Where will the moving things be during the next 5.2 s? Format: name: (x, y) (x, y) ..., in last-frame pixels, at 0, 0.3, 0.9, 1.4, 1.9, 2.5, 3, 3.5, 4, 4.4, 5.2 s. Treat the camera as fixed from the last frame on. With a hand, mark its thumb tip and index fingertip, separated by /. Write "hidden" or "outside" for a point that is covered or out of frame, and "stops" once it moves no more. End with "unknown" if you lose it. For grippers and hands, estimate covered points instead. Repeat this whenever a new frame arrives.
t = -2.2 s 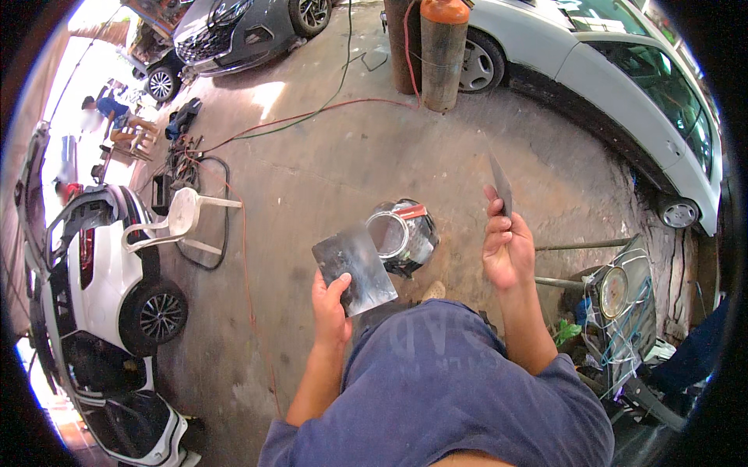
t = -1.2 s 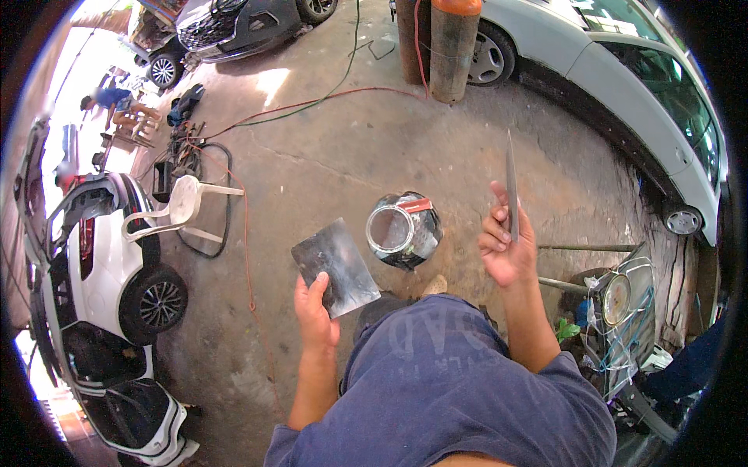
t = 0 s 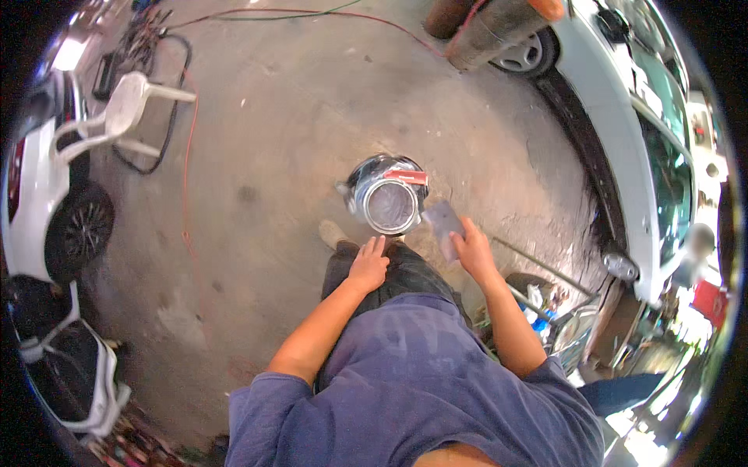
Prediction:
dark steel putty spreader: hidden hidden hidden hidden hidden hidden (410, 277) (401, 268) (373, 220) (407, 216) (425, 290)
shiny steel putty spreader: (445, 229) (414, 205) hidden hidden hidden hidden hidden (414, 212) (462, 231) (451, 252) (491, 286)
left hand: (383, 268)/(382, 262) (400, 263)/(397, 259) (414, 250)/(412, 249) (414, 252)/(412, 250) (414, 255)/(412, 254) (412, 258)/(410, 258) (411, 259)/(407, 256) (396, 273)/(389, 270) (368, 210)/(367, 209) (386, 204)/(395, 193) (394, 295)/(416, 258)
right hand: (457, 233)/(461, 222) (425, 205)/(424, 198) (396, 195)/(392, 189) (390, 199)/(390, 197) (387, 192)/(384, 185) (384, 205)/(380, 198) (377, 205)/(378, 202) (416, 204)/(409, 191) (470, 227)/(462, 210) (463, 252)/(458, 232) (479, 299)/(497, 304)

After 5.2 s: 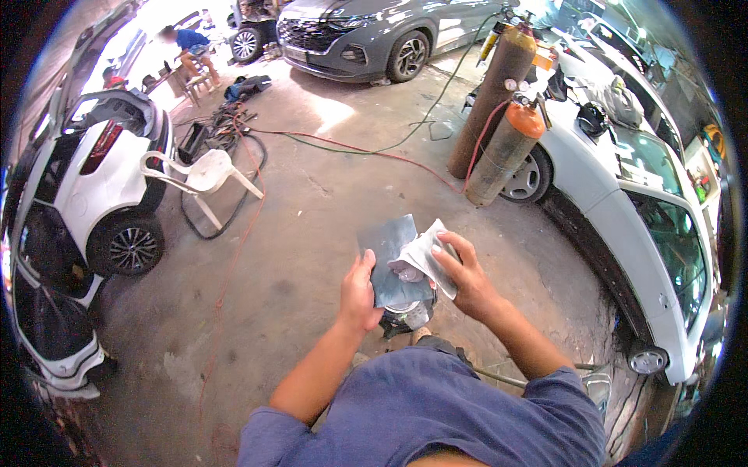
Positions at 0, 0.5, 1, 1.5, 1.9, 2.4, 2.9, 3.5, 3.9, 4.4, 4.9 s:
dark steel putty spreader: (392, 259) (393, 292) (379, 277) (344, 246) (337, 250) (333, 268) (345, 298) (323, 264) (321, 259) (354, 278) (364, 271)
shiny steel putty spreader: (432, 257) (422, 278) (422, 227) (375, 254) (372, 280) (398, 277) (395, 287) (403, 290) (399, 308) (440, 247) (418, 292)
left hand: (371, 249)/(387, 241) (367, 292)/(376, 279) (358, 279)/(364, 267) (332, 259)/(344, 264) (324, 258)/(332, 270) (311, 268)/(320, 259) (323, 301)/(327, 292) (296, 263)/(307, 253) (296, 258)/(307, 247) (328, 276)/(339, 266) (344, 272)/(346, 263)
right hand: (434, 285)/(430, 254) (427, 295)/(416, 284) (438, 243)/(419, 228) (396, 266)/(371, 262) (392, 294)/(366, 292) (399, 300)/(387, 274) (407, 298)/(390, 278) (417, 292)/(399, 278) (413, 302)/(393, 292) (441, 269)/(441, 240) (412, 306)/(409, 281)

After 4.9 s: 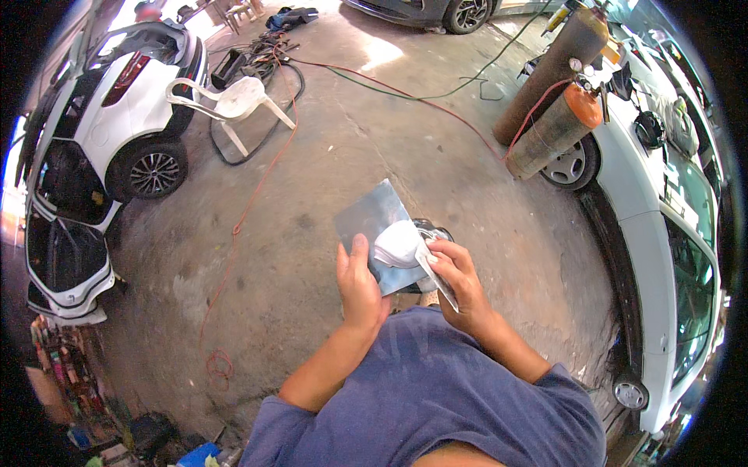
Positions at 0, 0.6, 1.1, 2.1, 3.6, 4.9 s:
dark steel putty spreader: (381, 236) (359, 262) (385, 303) (372, 289) (413, 301) (385, 291)
shiny steel putty spreader: (436, 274) (445, 235) (420, 235) (445, 251) (456, 207) (427, 233)
left hand: (357, 234)/(362, 223) (327, 253)/(346, 242) (363, 278)/(386, 277) (348, 268)/(364, 259) (391, 280)/(411, 273) (372, 277)/(384, 268)
right hand: (426, 286)/(428, 262) (457, 246)/(455, 216) (436, 229)/(427, 207) (464, 244)/(453, 223) (469, 192)/(468, 172) (446, 220)/(433, 207)

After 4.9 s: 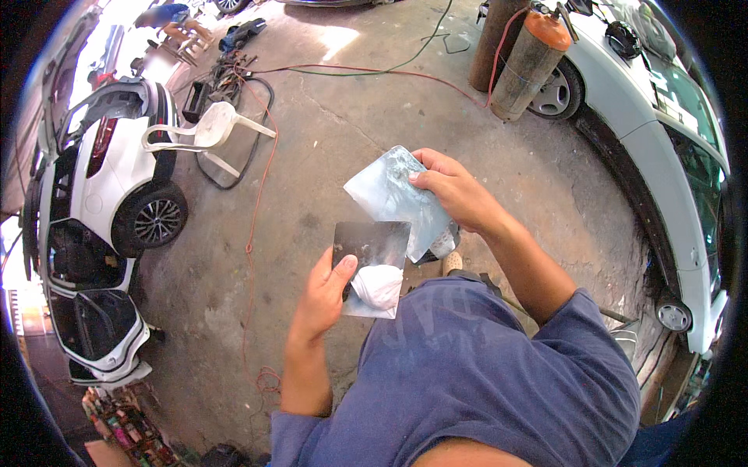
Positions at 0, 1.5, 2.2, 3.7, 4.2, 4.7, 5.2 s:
dark steel putty spreader: (370, 269) (342, 265) (387, 276) (310, 224) (350, 228) (361, 218) (366, 214)
shiny steel putty spreader: (397, 198) (423, 184) (393, 155) (395, 259) (438, 175) (422, 237) (396, 215)
left hand: (351, 258)/(364, 246) (304, 250)/(334, 241) (353, 260)/(381, 252) (282, 216)/(307, 205) (318, 228)/(336, 212) (331, 220)/(339, 206) (353, 218)/(366, 218)
right hand: (412, 180)/(397, 170) (429, 182)/(403, 181) (423, 131)/(415, 111) (409, 238)/(393, 219) (451, 187)/(448, 160) (437, 252)/(416, 226) (422, 232)/(391, 228)

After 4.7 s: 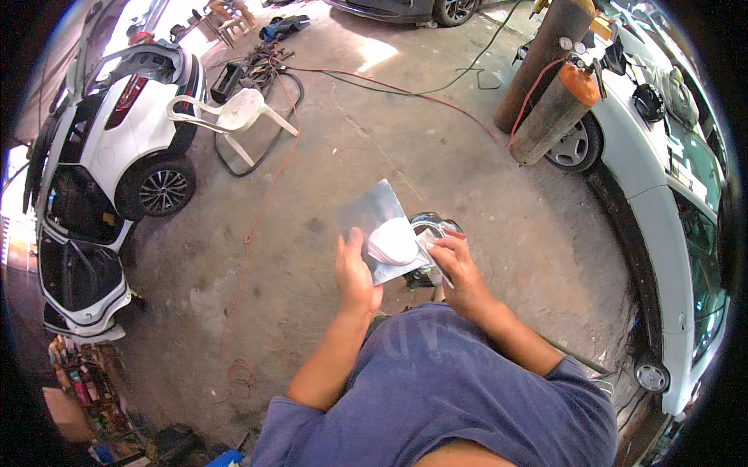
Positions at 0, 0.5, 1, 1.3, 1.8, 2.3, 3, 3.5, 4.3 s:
dark steel putty spreader: (382, 231) (388, 229) (380, 228) (363, 199) (372, 254) (385, 258) (373, 244) (380, 253) (434, 267)
shiny steel putty spreader: (434, 260) (416, 235) (409, 271) (412, 276) (420, 274) (432, 216) (422, 274) (461, 222) (437, 215)
left hand: (354, 228)/(362, 216) (376, 230)/(386, 232) (370, 227)/(373, 226) (353, 204)/(351, 201) (353, 252)/(363, 244) (363, 252)/(377, 248) (354, 243)/(362, 233) (354, 245)/(369, 239) (412, 259)/(423, 253)
right hand: (444, 277)/(431, 249) (436, 255)/(409, 246) (419, 294)/(398, 285) (424, 298)/(406, 284) (424, 284)/(404, 263) (438, 241)/(431, 212) (418, 287)/(406, 264) (466, 241)/(459, 216) (449, 226)/(433, 220)

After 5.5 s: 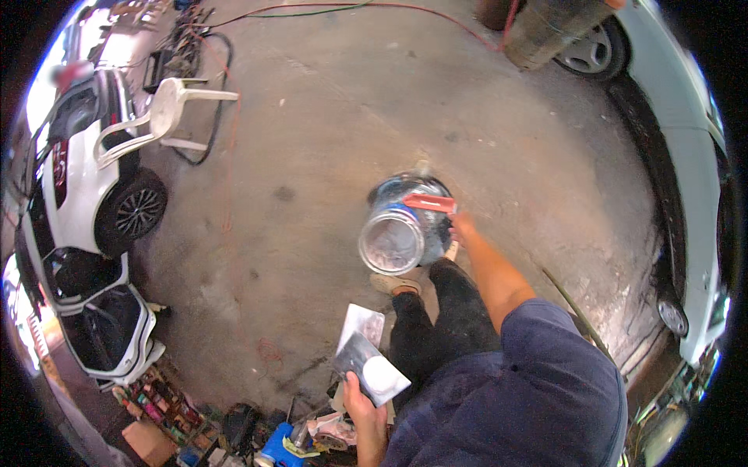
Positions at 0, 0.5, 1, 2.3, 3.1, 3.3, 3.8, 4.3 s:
dark steel putty spreader: (370, 369) (362, 370) (283, 367) (181, 367) (190, 382) (187, 386) (185, 401) (184, 410)
shiny steel putty spreader: (361, 326) (349, 330) (262, 327) (155, 342) (162, 358) (159, 361) (157, 378) (156, 386)
red hardener tube: (430, 203) (433, 195) (366, 121) (156, 372) (180, 410) stops
left hand: (346, 374)/(355, 364) (341, 375)/(349, 364) (264, 370)/(271, 356) (172, 372)/(174, 358) (180, 383)/(183, 370) (178, 386)/(181, 374) (176, 401)/(181, 389) (176, 409)/(180, 398)
right hand: (446, 213)/(452, 215) (447, 191)/(454, 191) (336, 114)/(336, 100) (151, 373)/(150, 355) (179, 404)/(179, 394) (177, 409)/(175, 399) (186, 410)/(187, 398) (180, 411)/(186, 402)

